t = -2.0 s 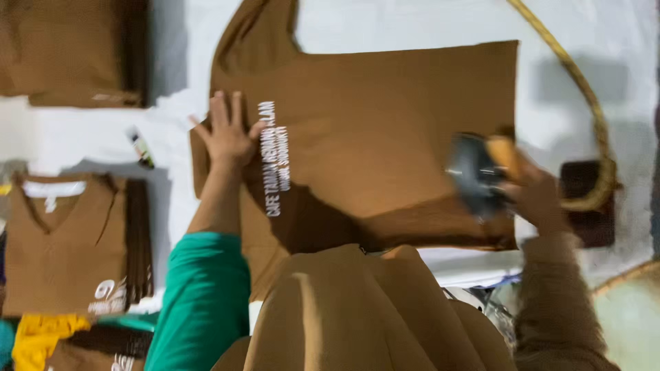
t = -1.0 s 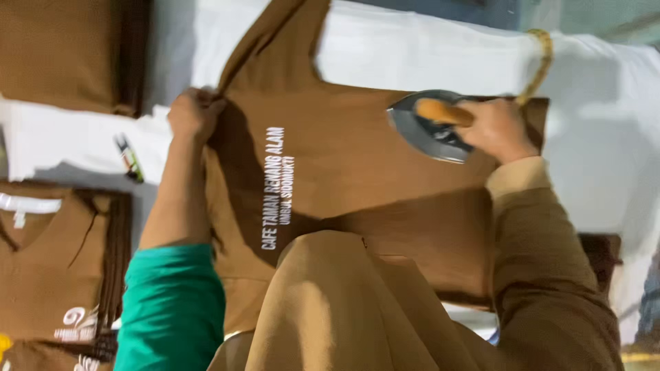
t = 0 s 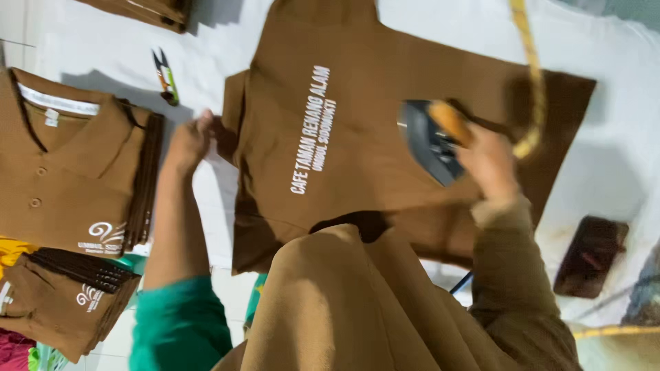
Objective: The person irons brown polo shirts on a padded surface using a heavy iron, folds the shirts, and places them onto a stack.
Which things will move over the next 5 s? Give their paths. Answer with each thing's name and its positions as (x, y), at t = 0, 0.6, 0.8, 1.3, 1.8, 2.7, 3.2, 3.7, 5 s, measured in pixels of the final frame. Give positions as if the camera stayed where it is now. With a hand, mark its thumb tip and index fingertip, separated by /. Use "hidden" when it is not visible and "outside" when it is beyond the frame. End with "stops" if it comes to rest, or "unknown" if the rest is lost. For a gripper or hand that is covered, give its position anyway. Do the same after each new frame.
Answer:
black iron with wooden handle: (435, 139) (461, 177) (380, 152) (290, 104) (248, 118) (344, 181) (253, 204) (510, 250) (419, 251)
brown long-sleeved polo shirt: (387, 149) (393, 150) (394, 148) (390, 147) (386, 136) (390, 144) (404, 139) (377, 135) (379, 152)
left hand: (209, 111)/(219, 132) (231, 89)/(226, 94) (220, 91)/(220, 106) (224, 153)/(218, 151) (242, 177)/(235, 184) (236, 206)/(228, 206) (244, 267)/(237, 266) (241, 264)/(216, 264) (235, 255)/(230, 261)
right hand: (456, 150)/(458, 132) (484, 181)/(488, 171) (402, 152)/(404, 155) (307, 96)/(305, 84) (258, 105)/(251, 101) (358, 189)/(356, 170) (259, 215)/(251, 212) (526, 267)/(534, 262) (430, 269)/(425, 253)

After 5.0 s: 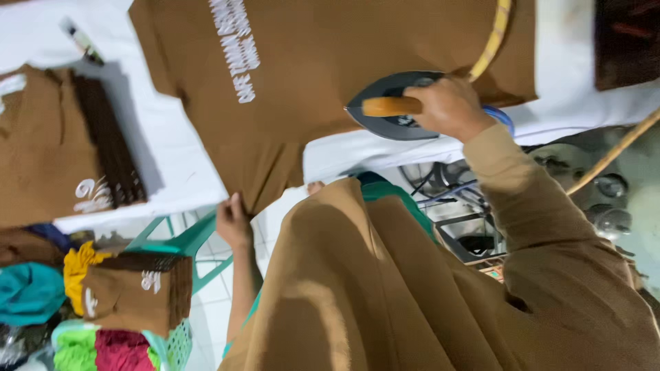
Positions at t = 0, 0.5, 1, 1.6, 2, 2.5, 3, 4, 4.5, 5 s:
black iron with wooden handle: (400, 105) (296, 119) (573, 65) (630, 28) (632, 19) stops
brown long-sleeved polo shirt: (330, 36) (329, 22) (336, 26) (334, 3) (343, 4) (328, 4) outside outside outside outside
left hand: (235, 194)/(235, 203) (236, 191)/(234, 204) (238, 194)/(241, 208) (238, 195)/(246, 209) (271, 213)/(270, 207) (165, 141)/(183, 137) (152, 12)/(152, 0) (190, 101)/(183, 102) (187, 100)/(182, 104) (293, 58)/(294, 34)
right hand: (413, 113)/(402, 99) (298, 126)/(289, 106) (588, 72)/(602, 70) outside (519, 86)/(530, 84) (560, 6)/(578, 32) outside outside (258, 113)/(238, 74) outside

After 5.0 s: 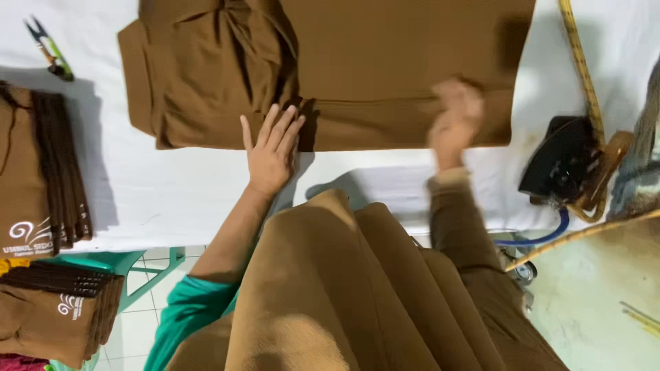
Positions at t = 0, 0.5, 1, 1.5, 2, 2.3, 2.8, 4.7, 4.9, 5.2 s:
brown long-sleeved polo shirt: (330, 72) (330, 72) (330, 72) (335, 61) (293, 69) (303, 67) (293, 71) (318, 57) (321, 55) (337, 64)
left hand: (297, 137)/(302, 116) (326, 144)/(323, 108) (232, 121)/(197, 89) (227, 116)/(183, 80) (255, 75)/(237, 51) (238, 84)/(222, 65) (215, 84)/(208, 71) (185, 125)/(168, 113) (174, 122)/(165, 120) (177, 131)/(172, 130)
right hand: (437, 109)/(437, 86) (471, 117)/(492, 96) (468, 122)/(495, 100) (288, 90)/(304, 83) (266, 52)/(262, 37) (271, 98)/(266, 84) (247, 135)/(246, 128) unknown

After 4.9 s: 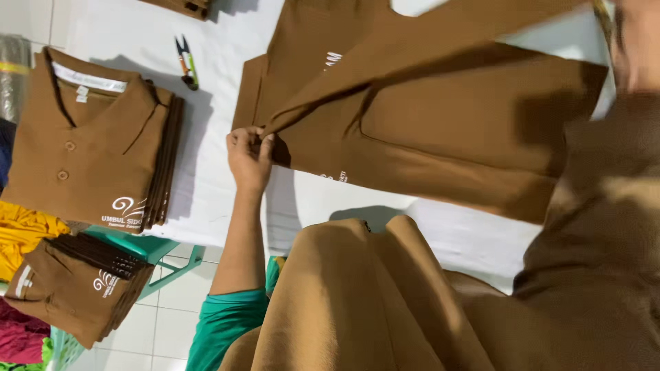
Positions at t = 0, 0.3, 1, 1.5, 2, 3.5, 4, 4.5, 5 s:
brown long-sleeved polo shirt: (412, 108) (421, 118) (416, 115) (417, 118) (414, 118) (410, 123) (410, 123) (410, 113) (403, 131)
left hand: (269, 137)/(263, 133) (268, 145)/(266, 143) (356, 151)/(336, 118) (370, 165)/(353, 126) (395, 140)/(384, 101) (348, 169)/(331, 130) (258, 104)/(249, 81) (270, 57)/(273, 44) (264, 56)/(268, 52)
right hand: (634, 62)/(621, 69) (550, 173)/(546, 168) (379, 105)/(385, 100) (375, 91)/(383, 70) (544, 170)/(545, 180) (470, 167)/(499, 147) (493, 154)/(512, 136) (520, 72)/(512, 44) (506, 142)/(505, 152)

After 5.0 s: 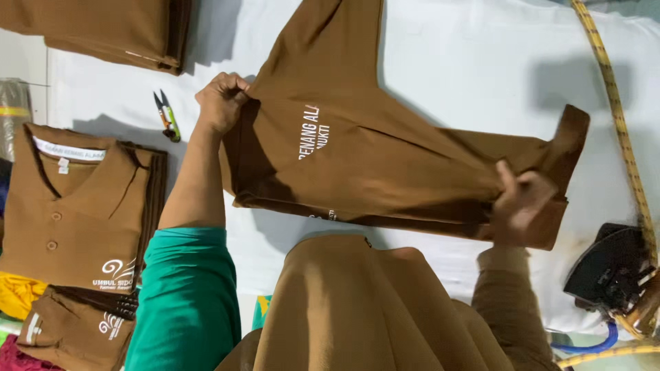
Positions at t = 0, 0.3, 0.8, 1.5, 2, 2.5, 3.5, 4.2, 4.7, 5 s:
brown long-sleeved polo shirt: (392, 165) (392, 161) (382, 156) (401, 172) (401, 172) (388, 168) (402, 173) (393, 163) (405, 167) (406, 169)
left hand: (247, 97)/(250, 93) (253, 97)/(254, 94) (251, 95)/(253, 91) (288, 113)/(284, 85) (315, 139)/(276, 87) (342, 175)/(351, 152) (273, 127)/(275, 117) (244, 95)/(253, 88) (266, 100)/(273, 84) (287, 128)/(273, 91)
right hand: (500, 169)/(500, 178) (492, 128)/(483, 124) (377, 33)/(386, 32) (322, 146)/(316, 120) (421, 117)/(424, 104) (552, 182)/(560, 183) (498, 156)/(504, 148) (297, 207)/(291, 208) (294, 191)/(283, 184) (313, 138)/(318, 105)

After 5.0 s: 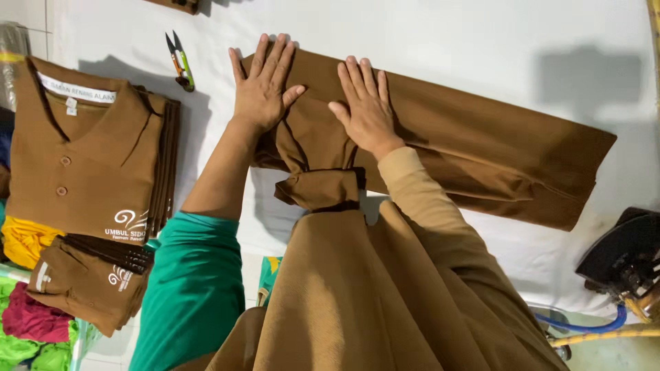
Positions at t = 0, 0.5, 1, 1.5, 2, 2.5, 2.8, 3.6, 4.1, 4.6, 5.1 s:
brown long-sleeved polo shirt: (428, 139) (427, 139) (424, 137) (420, 142) (426, 141) (430, 145) (421, 139) (416, 140) (425, 134) (415, 134) (415, 134)
left hand: (304, 86)/(292, 43) (289, 75)/(286, 70) (294, 73)/(288, 65) (298, 75)/(283, 72) (297, 74)/(285, 78) (294, 60)/(282, 69) (300, 80)/(285, 76) (287, 92)/(278, 78) (269, 36)/(258, 43) (242, 129)/(237, 115) (316, 159)/(291, 126)
right hand: (332, 100)/(339, 63) (343, 230)/(334, 223) (498, 234)/(505, 218) (500, 214)/(505, 225) (494, 211)/(507, 208) (594, 239)/(593, 267) (572, 181)/(566, 190) (511, 151)/(539, 133) (503, 154)/(529, 133) (500, 153)/(526, 133) (549, 174)/(574, 157)

